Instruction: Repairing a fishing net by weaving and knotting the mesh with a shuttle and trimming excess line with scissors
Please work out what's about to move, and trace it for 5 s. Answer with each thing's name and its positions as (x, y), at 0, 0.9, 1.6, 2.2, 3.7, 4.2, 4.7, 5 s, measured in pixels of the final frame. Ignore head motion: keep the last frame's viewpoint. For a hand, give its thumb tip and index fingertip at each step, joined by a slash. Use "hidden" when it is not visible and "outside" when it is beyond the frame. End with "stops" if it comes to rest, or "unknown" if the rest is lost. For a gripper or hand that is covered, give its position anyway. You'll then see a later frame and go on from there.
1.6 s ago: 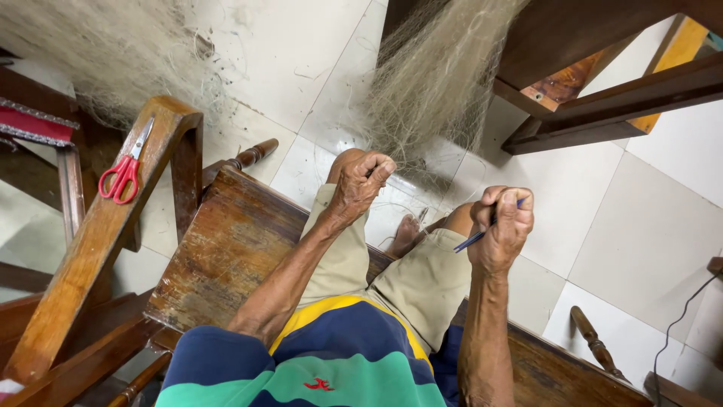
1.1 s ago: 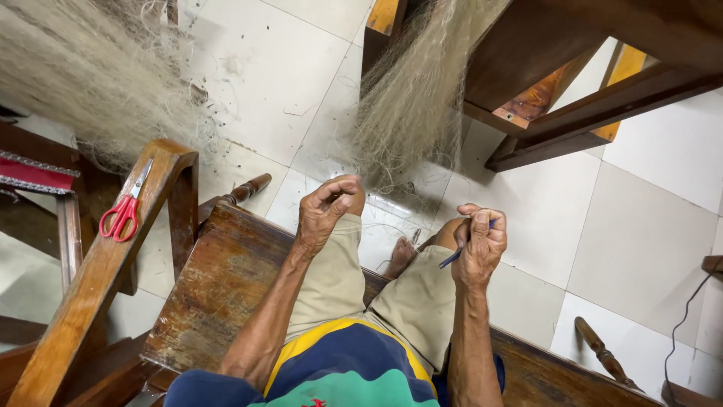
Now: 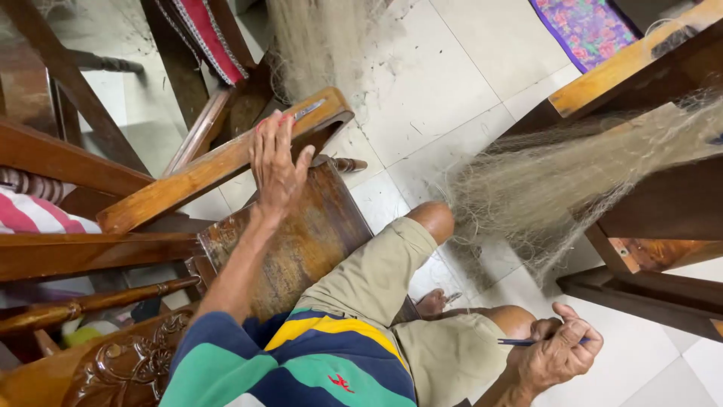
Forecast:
red-handled scissors: (289, 120) hidden (500, 294) (536, 315) (526, 322) (522, 322) (521, 317) (531, 317)
blue netting shuttle: (531, 341) (515, 348) hidden hidden (536, 380) (542, 385) (536, 383) (534, 383)
beige fishing net: (554, 187) (575, 178) (597, 191) (604, 198) (580, 196) (566, 194) stops
left hand: (310, 145)/(288, 114) (273, 127)/(278, 119) (494, 294)/(499, 297) (530, 321)/(548, 301) (498, 336)/(525, 320) (490, 331)/(519, 310) (491, 329)/(518, 304) (500, 330)/(531, 305)
right hand: (586, 321)/(571, 329) (567, 331)/(553, 327) (550, 326)/(542, 313) (548, 311)/(538, 309) (596, 375)/(574, 349) (613, 380)/(587, 354) (609, 374)/(582, 350) (604, 373)/(577, 348)

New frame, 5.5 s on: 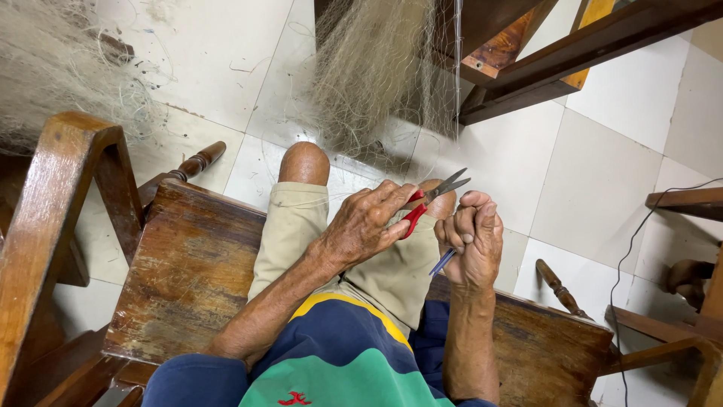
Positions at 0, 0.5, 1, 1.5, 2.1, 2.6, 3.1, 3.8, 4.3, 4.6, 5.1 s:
red-handled scissors: (425, 200) (426, 199) (417, 201) (424, 228) (431, 214) (431, 211) (432, 209) (431, 210) (427, 215) (371, 215) (75, 190)
beige fishing net: (375, 68) (375, 69) (376, 69) (378, 69) (378, 68) (378, 68) (377, 68) (377, 70) (389, 47) stops
left hand: (407, 221)/(417, 185) (408, 221)/(418, 185) (406, 224)/(418, 181) (409, 250)/(427, 218) (420, 239)/(432, 208) (417, 234)/(432, 207) (415, 230)/(432, 204) (412, 230)/(431, 204) (409, 228)/(429, 208) (359, 232)/(371, 208) (75, 201)/(77, 207)
right hand: (493, 204)/(465, 200) (491, 207)/(464, 203) (494, 208)/(468, 202) (508, 212)/(482, 206) (504, 210)/(480, 204) (502, 210)/(478, 205) (501, 210)/(477, 206) (500, 210)/(477, 206) (498, 211)/(476, 207) (485, 212)/(468, 210) (467, 209)/(450, 210)

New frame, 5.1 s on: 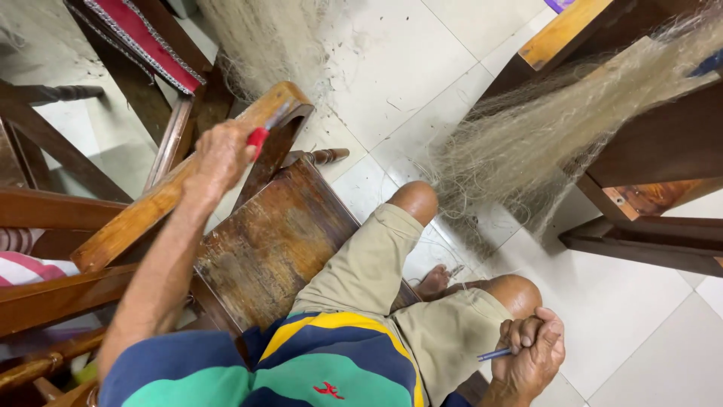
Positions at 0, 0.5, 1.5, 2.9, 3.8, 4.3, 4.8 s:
red-handled scissors: (261, 133) (244, 129) (235, 130) hidden hidden hidden (239, 143)
blue netting shuttle: (504, 352) (495, 350) (491, 355) outside outside (466, 404) (481, 402)
thin nylon line: hidden hidden hidden (446, 245) (485, 303) (454, 350) (364, 270)
left hand: (256, 141)/(253, 145) (226, 135)/(221, 137) (218, 150)/(217, 132) (481, 262)/(486, 257) (484, 274)/(496, 262) (480, 384)/(493, 383) (395, 299)/(421, 293)
right hand: (559, 323)/(539, 314) (544, 319)/(526, 313) (536, 323)/(520, 318) outside outside/(473, 387) outside/(507, 382) outside

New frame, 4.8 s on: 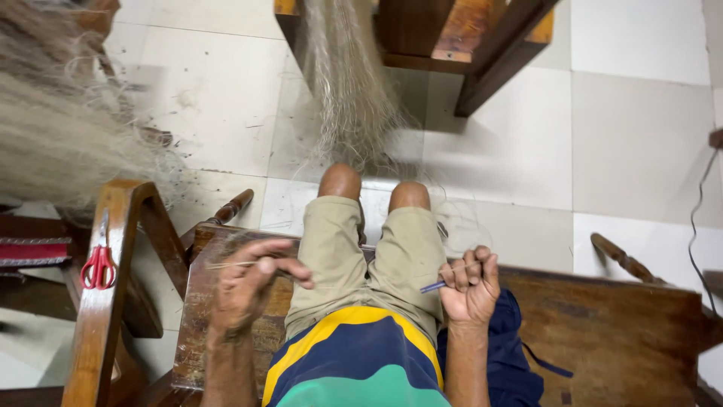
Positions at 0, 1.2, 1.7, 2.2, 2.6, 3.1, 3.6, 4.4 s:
blue netting shuttle: (442, 284) (462, 277) (480, 270) (492, 267) (490, 273) (487, 272) (448, 273) (418, 281)
thin nylon line: (249, 265) (340, 253) (285, 240) (335, 234) (369, 244) (475, 260) (459, 253) (334, 247)
beige fishing net: (348, 79) (363, 88) (364, 76) (362, 81) (362, 83) (359, 86) (350, 89) (346, 88)
left hand: (271, 265)/(294, 244) (205, 238)/(214, 233) (210, 221)/(220, 217) (191, 195)/(192, 188) (229, 223)/(231, 217) (236, 226)/(235, 221) (378, 265)/(390, 266) (203, 232)/(221, 232)
right hand: (493, 254)/(483, 257) (496, 246)/(491, 247) (512, 238)/(508, 246) (538, 242)/(533, 245) (535, 246)/(524, 249) (536, 245)/(528, 247) (486, 243)/(476, 242) (463, 244)/(454, 245)

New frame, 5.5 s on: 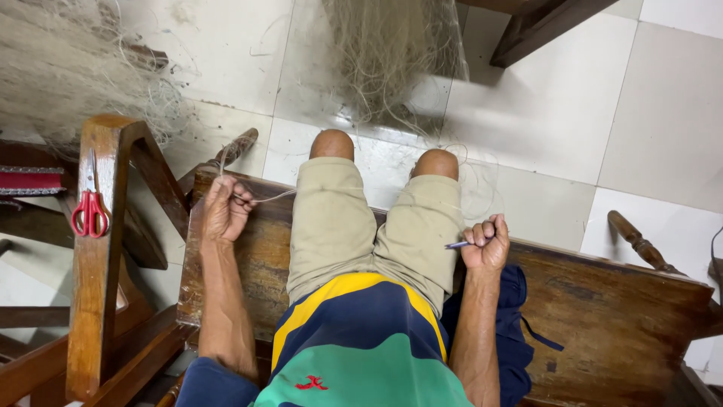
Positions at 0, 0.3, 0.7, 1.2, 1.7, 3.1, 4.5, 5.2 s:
blue netting shuttle: (463, 243) (483, 236) (499, 246) (464, 259) (436, 252) (482, 236) (485, 254) (549, 257)
thin nylon line: (288, 194) (356, 203) (364, 209) (481, 247) (434, 231) (338, 212) (337, 210) (368, 214)
beige fishing net: (390, 51) (385, 49) (385, 50) (378, 46) (375, 39) (381, 32) (380, 56) (379, 69)
left hand: (228, 176)/(233, 177) (207, 181)/(210, 175) (194, 167)/(198, 167) (227, 166)/(228, 163) (386, 211)/(416, 224) (137, 179)/(164, 169) (174, 173)/(196, 172) (193, 173)/(211, 173)
right hand: (500, 214)/(495, 218) (529, 207)/(521, 212) (565, 223)/(548, 228) (512, 231)/(499, 233) (465, 223)/(456, 225) (543, 214)/(534, 216) (528, 228)/(521, 229) (612, 232)/(602, 235)

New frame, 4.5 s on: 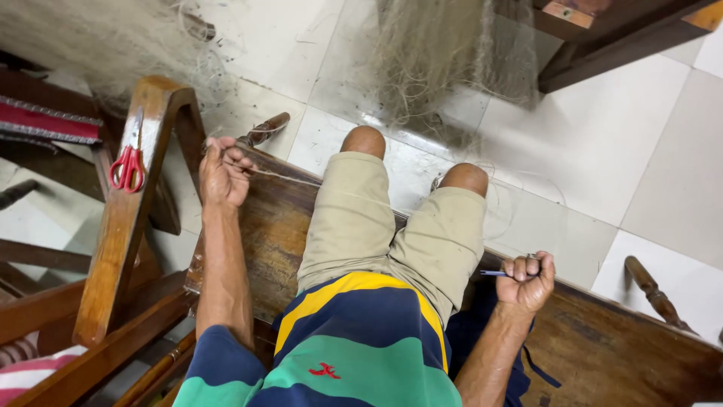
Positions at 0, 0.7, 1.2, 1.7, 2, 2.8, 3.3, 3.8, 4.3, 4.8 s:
blue netting shuttle: (502, 272) (571, 286) (572, 298) (566, 310) (570, 310) (484, 326) (431, 317) (436, 310) (401, 319) (395, 295)
thin nylon line: (361, 201) (395, 210) (387, 225) (306, 223) (390, 244) (500, 311) (427, 293) (420, 293) (384, 286) (328, 263)
beige fishing net: (435, 54) (436, 66) (436, 84) (432, 110) (432, 117) (433, 113) (422, 112) (418, 120) (413, 123) (398, 129)
left hand: (209, 136)/(231, 139) (229, 139)/(246, 143) (243, 156)/(257, 163) (252, 185)/(259, 187) (249, 183)/(254, 187) (270, 184)/(270, 176) (408, 286)/(420, 306) (413, 292)/(428, 303) (401, 303)/(416, 271) (313, 298)/(344, 263)
right hand: (551, 253)/(543, 253) (642, 272)/(632, 274) (642, 280)/(631, 287) (636, 295)/(614, 308) (634, 291)/(623, 301) (544, 309)/(529, 308) (457, 285)/(448, 285) (441, 278)/(439, 277) (417, 284)/(415, 283) (416, 249)/(407, 249)

